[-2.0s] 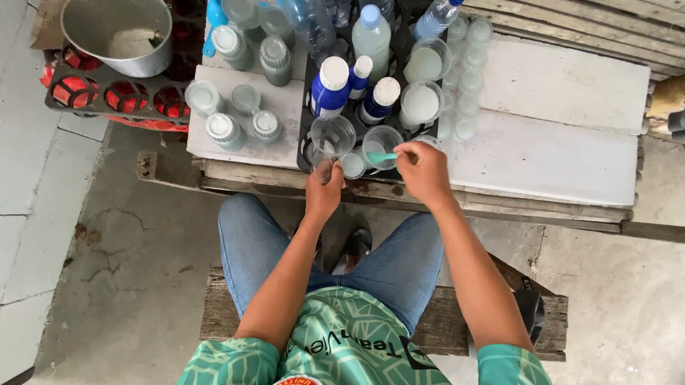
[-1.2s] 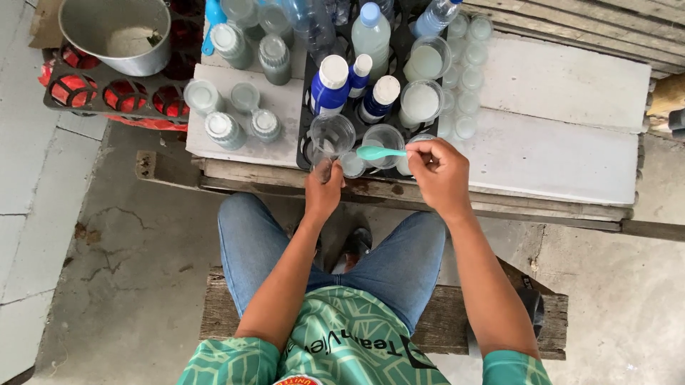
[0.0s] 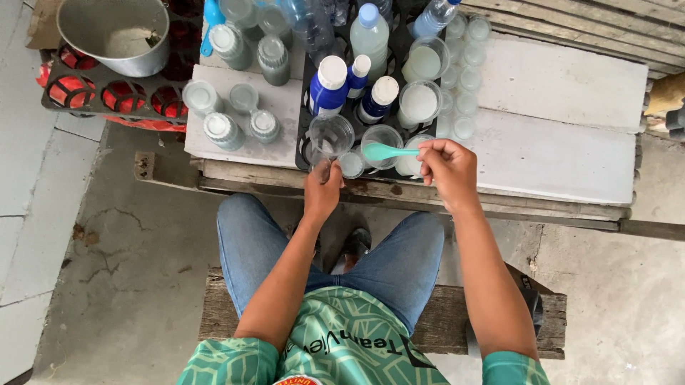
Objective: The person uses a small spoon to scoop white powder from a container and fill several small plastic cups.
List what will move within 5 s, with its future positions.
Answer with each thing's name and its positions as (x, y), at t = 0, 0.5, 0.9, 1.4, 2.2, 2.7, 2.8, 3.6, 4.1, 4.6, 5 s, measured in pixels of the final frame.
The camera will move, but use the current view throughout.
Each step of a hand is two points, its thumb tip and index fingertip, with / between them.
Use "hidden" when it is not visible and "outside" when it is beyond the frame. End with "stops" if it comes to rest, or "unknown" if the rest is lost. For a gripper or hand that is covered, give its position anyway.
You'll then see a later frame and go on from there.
teal plastic spoon: (390, 152) (386, 143) (381, 156) (389, 151) (380, 154) (387, 147) (382, 152) (390, 150) (379, 154) (398, 140) (380, 154)
right hand: (422, 153)/(418, 148) (419, 148)/(415, 140) (394, 155)/(389, 152) (422, 152)/(417, 146) (409, 156)/(401, 149) (401, 148)/(396, 144) (394, 152)/(390, 148) (423, 149)/(422, 145) (410, 154)/(404, 147) (429, 144)/(425, 137) (389, 154)/(384, 150)

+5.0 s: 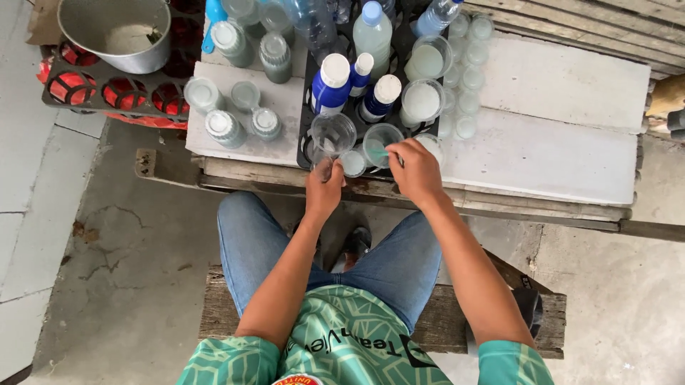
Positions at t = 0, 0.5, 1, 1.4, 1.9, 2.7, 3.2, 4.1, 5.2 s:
right hand: (391, 152)/(386, 149) (423, 151)/(416, 145) (415, 152)/(408, 145) (421, 149)/(417, 143) (394, 149)/(388, 146) (428, 146)/(423, 141) (409, 152)/(400, 145) (407, 146)/(403, 141) (429, 150)/(424, 144)

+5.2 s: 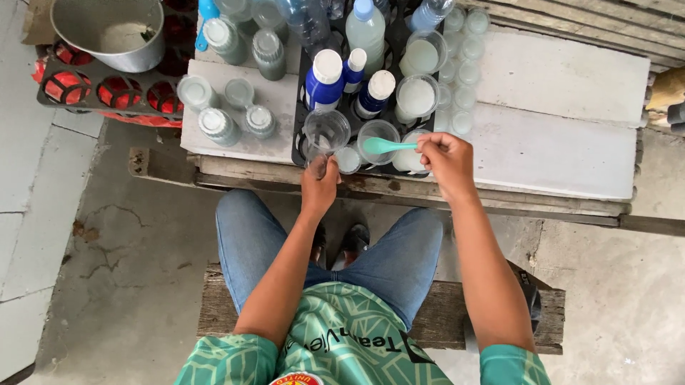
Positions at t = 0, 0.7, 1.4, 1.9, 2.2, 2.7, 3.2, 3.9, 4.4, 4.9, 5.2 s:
teal plastic spoon: (389, 145) (380, 146) (377, 153) (387, 146) (382, 147) (380, 139) (374, 147) (388, 145) (373, 152) (382, 140) (374, 153)
right hand: (422, 146)/(417, 141) (411, 148)/(406, 142) (390, 150)/(384, 147) (420, 147)/(415, 140) (418, 147)/(413, 141) (416, 139)/(407, 132) (385, 146)/(380, 145) (421, 144)/(414, 139) (403, 148)/(395, 141) (402, 138)/(396, 132) (385, 148)/(377, 146)

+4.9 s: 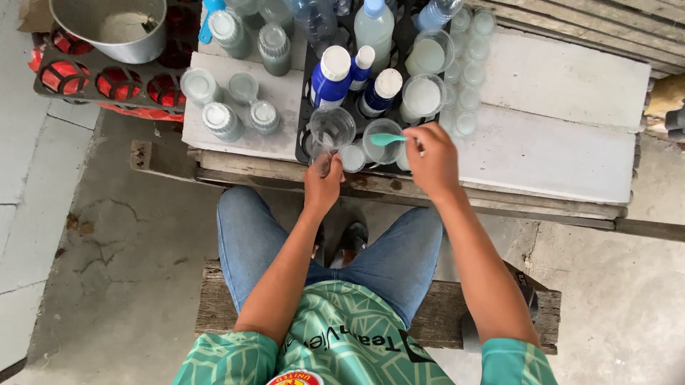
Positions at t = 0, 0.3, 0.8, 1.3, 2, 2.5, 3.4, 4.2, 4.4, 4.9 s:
teal plastic spoon: (390, 139) (380, 152) (396, 146) (382, 148) (382, 152) (392, 146) (395, 137) (388, 148) (394, 145) (382, 147)
right hand: (409, 137)/(403, 132) (391, 147)/(384, 145) (431, 144)/(423, 138) (410, 147)/(402, 140) (394, 150)/(387, 146) (421, 145)/(415, 138) (430, 138)/(422, 131) (415, 148)/(407, 143) (429, 146)/(421, 138) (414, 149)/(406, 141)

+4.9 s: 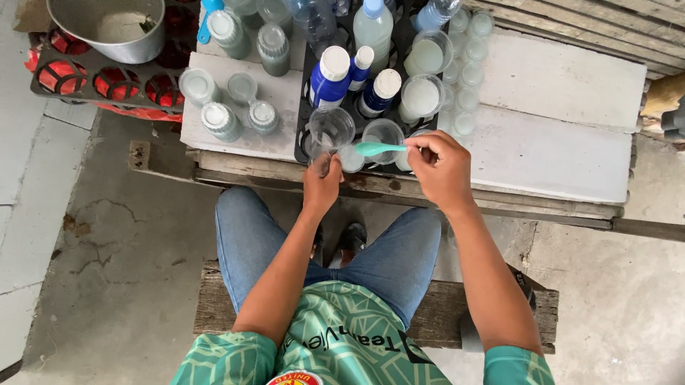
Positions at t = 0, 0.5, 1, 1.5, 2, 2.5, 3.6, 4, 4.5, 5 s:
left hand: (332, 157)/(340, 176) (333, 156)/(342, 176) (332, 157)/(338, 176) (332, 158)/(330, 174) (342, 170)/(329, 153) (333, 159)/(333, 144) (332, 156)/(332, 150) stops
right hand: (413, 149)/(405, 141) (403, 142)/(396, 138) (410, 147)/(404, 141) (380, 179)/(378, 170) (363, 173)/(365, 159) (365, 170)/(364, 159) (359, 167)/(361, 162) (361, 161)/(360, 162) (360, 154)/(358, 162) (356, 150)/(357, 160)

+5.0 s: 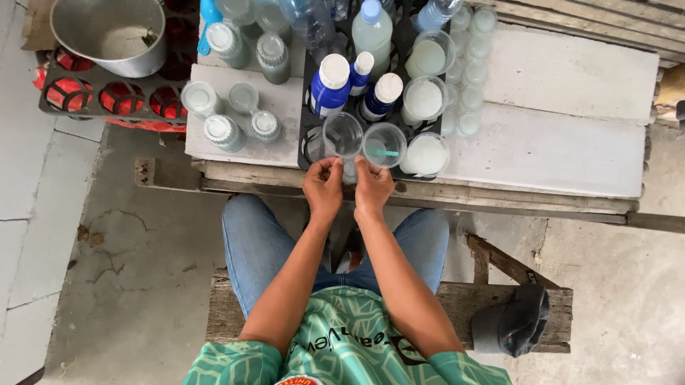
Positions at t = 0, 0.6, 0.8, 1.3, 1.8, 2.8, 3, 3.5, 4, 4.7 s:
small plastic cup with hinged lid: (349, 170) (361, 180) (382, 186) (470, 158) (466, 144) (461, 141) stops
large clear plastic cup: (341, 135) (341, 135) (341, 135) (348, 122) (340, 130) stops
left hand: (338, 161)/(337, 161) (353, 167)/(352, 170) (354, 163)/(356, 171) (341, 119)/(329, 113) (327, 132)/(325, 125) (283, 129)/(288, 108) (271, 135)/(280, 111) (274, 142)/(279, 111) (276, 131)/(277, 105) (275, 130)/(269, 85)
right hand: (360, 156)/(362, 167) (376, 184)/(376, 181) (398, 189)/(399, 186) (483, 167)/(483, 166) (469, 153)/(467, 152) (464, 180)/(462, 175) (413, 184)/(409, 180) (387, 180)/(381, 175) (385, 180)/(379, 175) (380, 181)/(375, 177)

